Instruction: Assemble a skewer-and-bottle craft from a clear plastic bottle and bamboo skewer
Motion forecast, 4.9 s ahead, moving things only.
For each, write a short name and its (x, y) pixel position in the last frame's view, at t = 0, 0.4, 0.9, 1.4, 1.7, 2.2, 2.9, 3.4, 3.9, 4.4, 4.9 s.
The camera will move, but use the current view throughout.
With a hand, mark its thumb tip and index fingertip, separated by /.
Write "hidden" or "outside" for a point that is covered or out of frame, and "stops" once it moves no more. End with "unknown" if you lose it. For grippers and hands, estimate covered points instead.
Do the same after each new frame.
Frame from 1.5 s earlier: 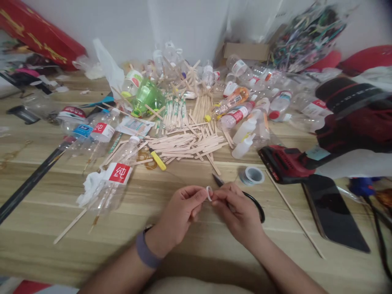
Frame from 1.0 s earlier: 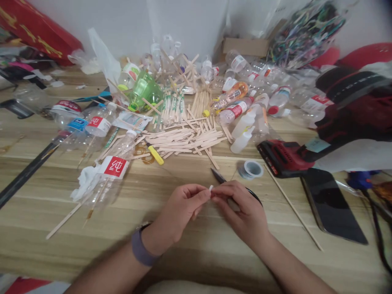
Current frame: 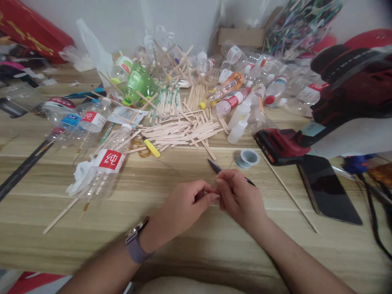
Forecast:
small white plastic ring: (218, 197) (219, 199) (220, 200) (219, 199) (220, 201) (215, 189) (207, 181) (209, 181) (208, 179) hidden hidden
left hand: (215, 195)/(216, 202) (215, 199)/(211, 207) (213, 201)/(211, 204) (212, 201)/(212, 202) (213, 201)/(213, 210) (219, 190)/(205, 196) (213, 183)/(200, 191) (210, 183)/(209, 188) (207, 179)/(203, 189) (211, 189)/(217, 196) (208, 182)/(209, 190)
right hand: (220, 180)/(218, 181) (220, 179)/(219, 183) (219, 177)/(219, 180) (211, 179)/(213, 186) (212, 182)/(213, 188) (219, 176)/(218, 179) (218, 192)/(217, 201) (220, 195)/(214, 200) (218, 198)/(211, 205) (217, 188)/(211, 190) (211, 186)/(206, 187)

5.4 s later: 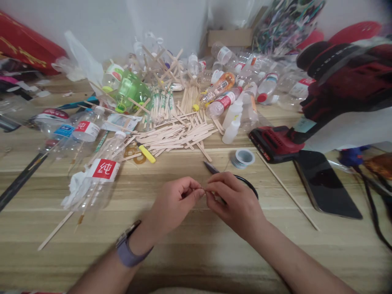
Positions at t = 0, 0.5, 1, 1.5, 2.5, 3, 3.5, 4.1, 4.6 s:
small white plastic ring: hidden (202, 202) (208, 204) (207, 200) (204, 197) hidden hidden (209, 198) (206, 191)
thin wire strand: hidden hidden hidden hidden (205, 188) (213, 189) (211, 190) (208, 191) (206, 191)
right hand: (212, 190)/(207, 196) (210, 192)/(208, 201) (211, 192)/(208, 199) (210, 190)/(201, 191) (211, 188)/(209, 188) (209, 189)/(208, 196) (208, 197)/(204, 205) (211, 192)/(211, 202) (215, 191)/(212, 195)

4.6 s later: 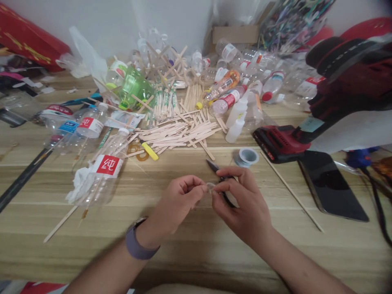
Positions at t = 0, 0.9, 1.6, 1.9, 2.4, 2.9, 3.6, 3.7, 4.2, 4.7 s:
thin wire strand: (209, 189) hidden hidden (207, 190) hidden hidden hidden (208, 188) (208, 180) (212, 190)
left hand: (209, 185)/(205, 194) (204, 188)/(206, 193) (206, 188)/(207, 197) (208, 185)/(204, 192) (209, 183)/(202, 194) (208, 189)/(207, 196) (206, 186)/(204, 196) (205, 186)/(203, 195) (199, 177)/(196, 185) (202, 193)/(209, 196)
right hand: (218, 189)/(215, 193) (214, 188)/(213, 197) (213, 187)/(212, 194) (214, 185)/(214, 189) (212, 186)/(210, 190) (216, 190)/(213, 195) (211, 186)/(214, 196) (210, 188)/(213, 195) (220, 179)/(221, 186) (223, 182)/(223, 190)

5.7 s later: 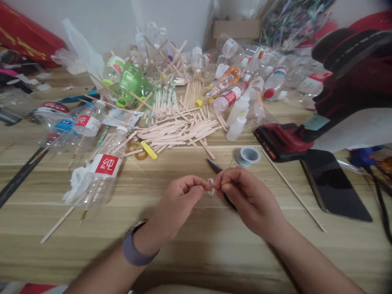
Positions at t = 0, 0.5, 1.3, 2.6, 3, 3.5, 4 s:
small white plastic ring: (211, 187) (209, 186) (209, 195) (212, 215) (208, 212) (205, 201) (206, 189)
thin wire strand: (211, 186) (212, 185) (210, 187) (213, 201) hidden hidden hidden
right hand: (222, 183)/(223, 193) (222, 182)/(221, 191) (218, 184)/(214, 188) (212, 198)/(218, 194) (208, 198)/(216, 195) (206, 196)/(210, 190) (213, 190)/(211, 194)

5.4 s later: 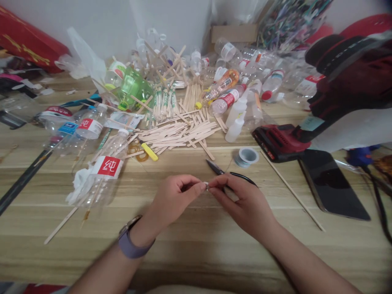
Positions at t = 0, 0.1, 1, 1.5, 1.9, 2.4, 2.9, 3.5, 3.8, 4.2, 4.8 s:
small white plastic ring: (206, 186) (206, 185) (205, 185) (207, 186) (206, 185) (205, 184) (203, 177) (203, 180) (205, 179) (203, 179) (200, 173)
left hand: (206, 184)/(206, 192) (207, 185)/(207, 192) (207, 186)/(197, 192) (209, 187)/(200, 193) (208, 187)/(200, 194) (207, 185)/(200, 194) (203, 185)/(206, 187) (205, 187)/(209, 190) (206, 190)/(211, 191) (203, 190)/(207, 193) (198, 185)/(203, 187)
right hand: (213, 186)/(209, 189) (213, 188)/(208, 190) (212, 189)/(209, 190) (208, 198)/(201, 200) (206, 197)/(202, 199) (208, 191)/(206, 195) (210, 186)/(211, 193) (209, 184)/(212, 191) (210, 184)/(214, 193) (209, 186)/(212, 196) (212, 191)/(203, 182)

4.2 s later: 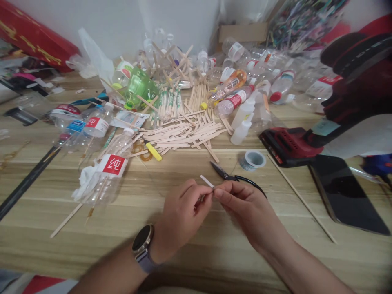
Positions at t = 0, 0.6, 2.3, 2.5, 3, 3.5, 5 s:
small white plastic ring: (207, 181) (204, 176) (212, 186) (211, 191) (211, 189) (214, 185) (214, 190)
left hand: (207, 193)/(211, 196) (202, 187)/(207, 190) (203, 192)/(205, 193) (203, 195)/(207, 195) (205, 196)/(208, 199) (209, 195)/(213, 194) (206, 198)/(214, 208)
right hand: (213, 189)/(216, 199) (216, 194)/(208, 185) (225, 202)/(212, 201) (219, 189)/(209, 191) (219, 191)/(208, 194) (223, 191)/(213, 192) (225, 188)/(225, 200)

